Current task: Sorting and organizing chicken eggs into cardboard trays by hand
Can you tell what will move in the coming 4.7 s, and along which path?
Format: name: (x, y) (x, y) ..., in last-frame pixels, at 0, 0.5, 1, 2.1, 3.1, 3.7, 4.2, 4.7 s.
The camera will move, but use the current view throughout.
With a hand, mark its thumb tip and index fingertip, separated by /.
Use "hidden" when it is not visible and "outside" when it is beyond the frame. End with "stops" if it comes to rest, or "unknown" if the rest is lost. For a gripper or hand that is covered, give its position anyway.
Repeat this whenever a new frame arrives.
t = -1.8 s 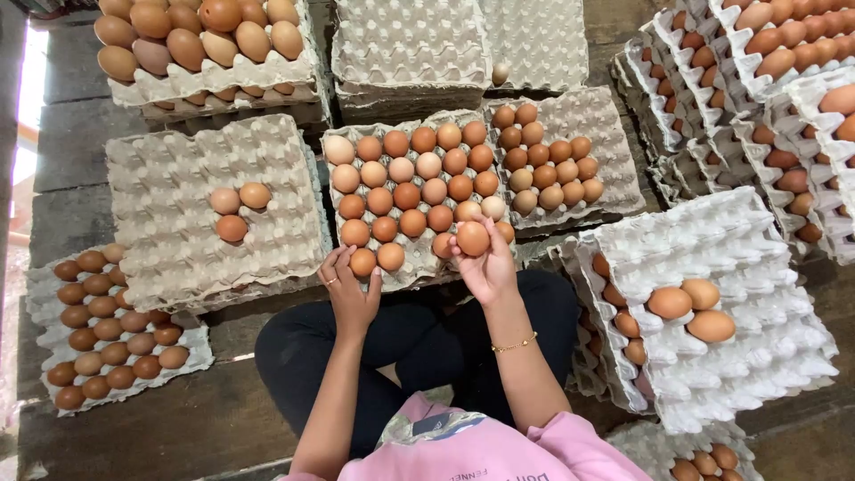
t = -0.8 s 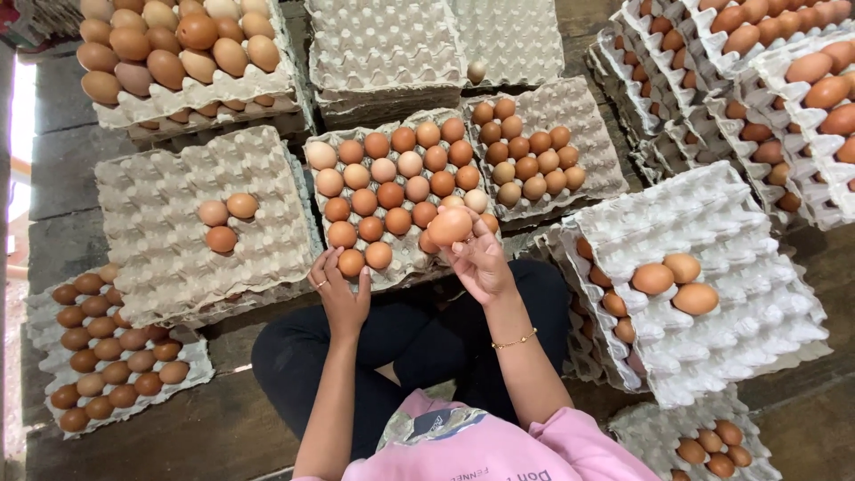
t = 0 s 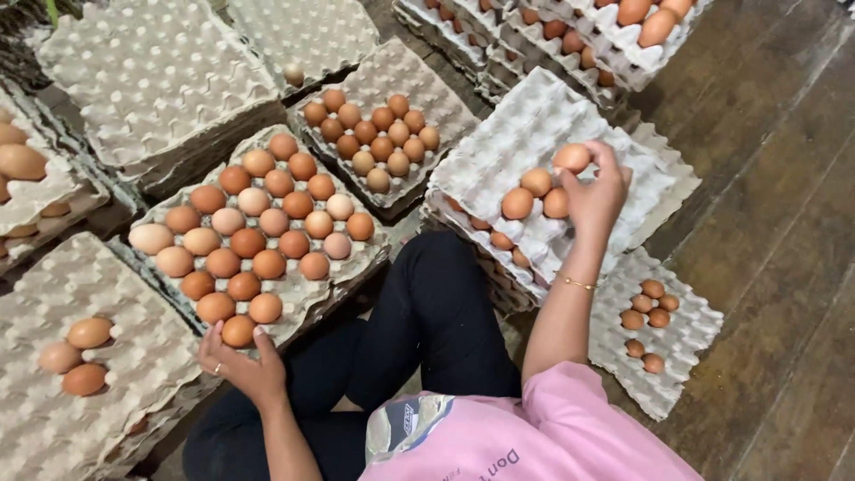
light brown egg: (572, 158) (553, 159) (558, 171) stops
dark brown egg: (247, 242) (247, 242) (247, 242) (248, 250) (297, 231) (386, 228) (588, 176) (581, 179)
right hand: (564, 176)/(582, 147) (555, 176)/(562, 154) (525, 163)/(536, 146) (247, 262)/(250, 232) (304, 239)/(295, 214) (410, 233)/(385, 197) (569, 187)/(598, 163) (574, 184)/(588, 172)

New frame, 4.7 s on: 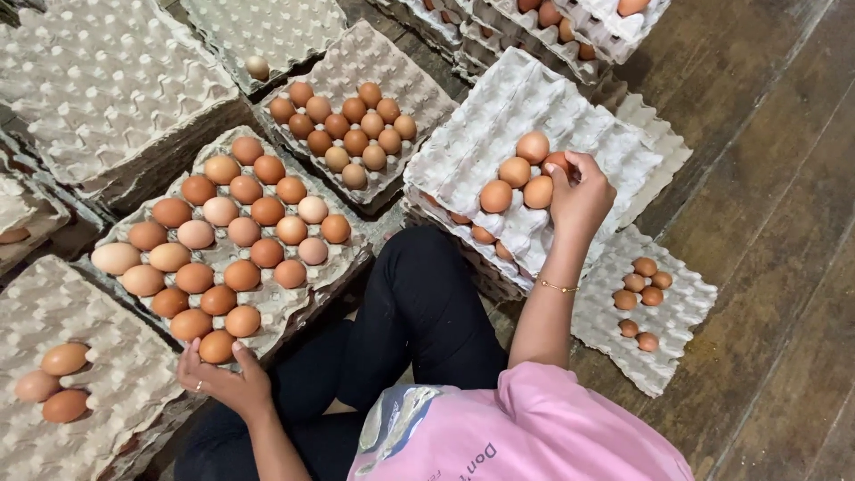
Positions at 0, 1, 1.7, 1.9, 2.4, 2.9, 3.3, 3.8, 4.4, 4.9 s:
brown egg: (267, 253) (267, 253) (274, 289) (267, 303) (293, 312) (286, 321) (313, 346) (338, 332) (582, 202) (613, 189)
orange-brown egg: (216, 346) (216, 346) (199, 366) (202, 362) (228, 355) (242, 357) (232, 364) (299, 322) (544, 186) (584, 174)
left hand: (235, 344)/(200, 340) (246, 343)/(207, 339) (213, 362)/(186, 355) (187, 377)/(178, 349) (196, 364)/(210, 331) (210, 359)/(225, 329) (197, 368)/(204, 361) (284, 345)/(255, 332) (281, 309)/(255, 295) (274, 303)/(251, 295)
right hand: (553, 169)/(567, 155) (277, 276)/(268, 245) (266, 275)/(252, 270) (260, 286)/(250, 287) (282, 271)/(271, 295) (286, 279)/(262, 302) (271, 322)/(267, 328) (306, 315)/(298, 301) (534, 205)/(554, 164) (574, 189)/(595, 167)

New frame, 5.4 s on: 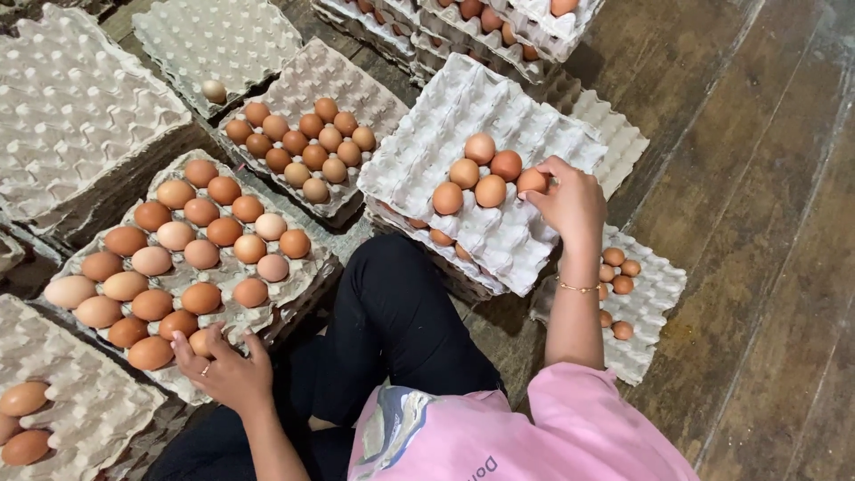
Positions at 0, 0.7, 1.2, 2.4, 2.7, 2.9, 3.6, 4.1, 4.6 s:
brown egg: (548, 194) (529, 204) (517, 205) (553, 195) (561, 201) (559, 197) (567, 205) stops
left hand: (239, 335)/(218, 326) (240, 337)/(221, 330) (244, 334)/(223, 330) (220, 339)/(176, 337) (227, 337)/(185, 337) (226, 340)/(183, 339) (236, 346)/(194, 338) stops
right hand: (531, 200)/(538, 178) (514, 214)/(542, 188) (502, 223)/(524, 193) (544, 206)/(570, 193) (547, 215)/(571, 200) (545, 213)/(573, 194) (435, 221)/(459, 178) (234, 264)/(229, 235) (242, 309)/(205, 289)

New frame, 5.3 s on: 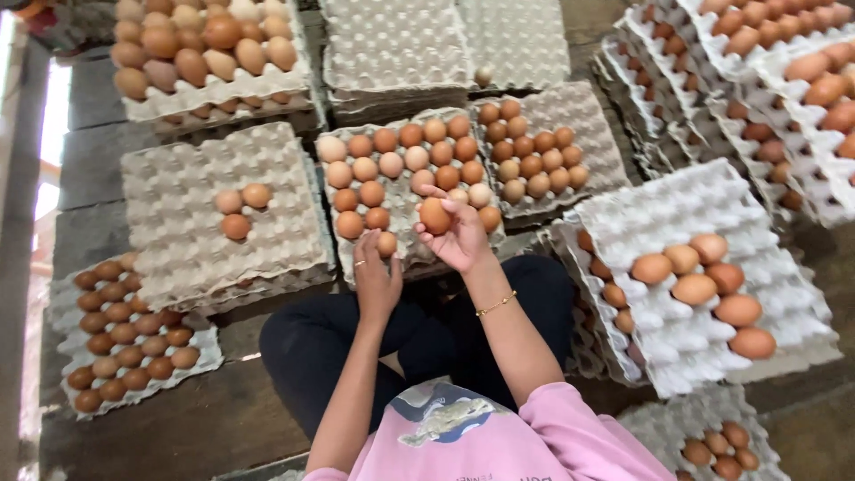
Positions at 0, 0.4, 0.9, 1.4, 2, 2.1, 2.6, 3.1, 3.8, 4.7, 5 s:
brown egg: (434, 215) (493, 223) (688, 284) (708, 308) (707, 317) stops
tan egg: (457, 198) (457, 198) (457, 198) (457, 198) (457, 198) (457, 198) (450, 198) (475, 208) (640, 256) (717, 343) (722, 344)
right hand: (446, 197)/(428, 191) (482, 236)/(495, 200) (655, 289)/(706, 273) (683, 313)/(722, 310) (638, 273)/(682, 253) (570, 248)/(592, 227) (444, 210)/(464, 191) (491, 205)/(473, 187) (633, 260)/(664, 240) (702, 347)/(736, 341) (706, 351)/(741, 343)

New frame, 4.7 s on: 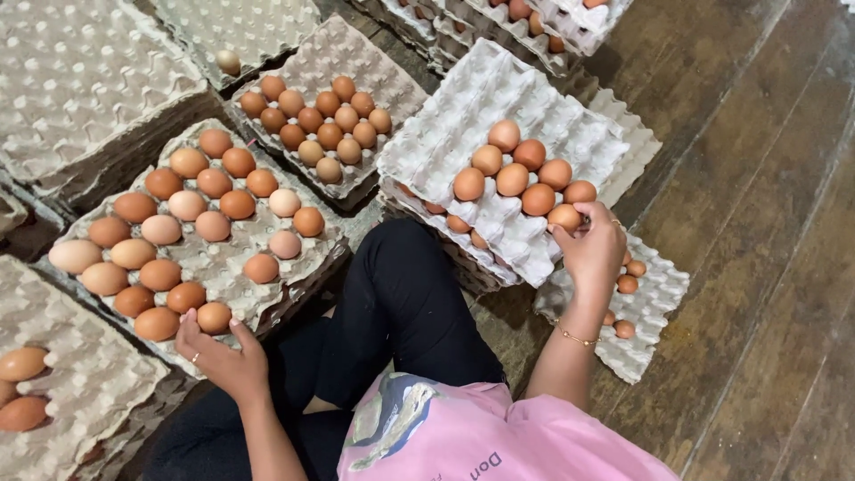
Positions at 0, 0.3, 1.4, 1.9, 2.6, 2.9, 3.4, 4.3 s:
pale pinkish egg: (187, 204) (187, 204) (187, 204) (187, 204) (190, 215) (215, 222) (243, 246) (466, 121)
left hand: (233, 321)/(193, 310) (240, 324)/(201, 313) (254, 326)/(214, 315) (243, 328)/(205, 314) (241, 331)/(204, 318) (241, 332)/(203, 320) (239, 330)/(200, 320) (231, 327)/(192, 316)
right hand: (554, 230)/(574, 209) (558, 232)/(577, 210) (284, 227)/(281, 204) (214, 215)/(210, 192) (208, 206)/(208, 188) (222, 199)/(209, 195) (245, 269)/(242, 217) (460, 134)/(481, 110)

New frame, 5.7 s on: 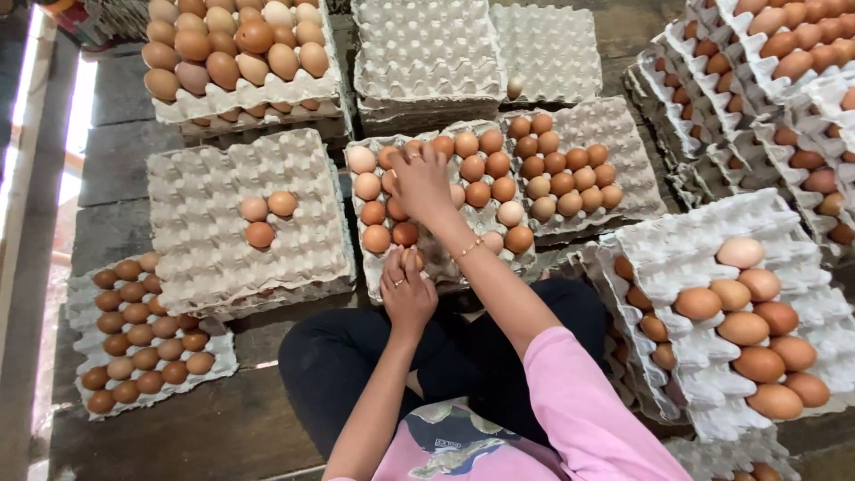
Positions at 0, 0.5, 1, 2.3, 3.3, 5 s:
pale pinkish egg: (739, 253) (739, 253) (739, 253) (726, 237) (527, 280) (561, 95)
cream egg: (361, 159) (356, 156) (426, 184) (536, 290) (480, 266) (534, 108)
left hand: (418, 276)/(415, 247) (420, 276)/(415, 247) (422, 277)/(416, 248) (526, 287)/(542, 270) (470, 264)/(466, 254) unknown
right hand: (393, 182)/(392, 160) (350, 164)/(361, 138) (432, 167)/(425, 159) (709, 241)/(737, 230) (500, 277)/(502, 253) (555, 95)/(561, 96)

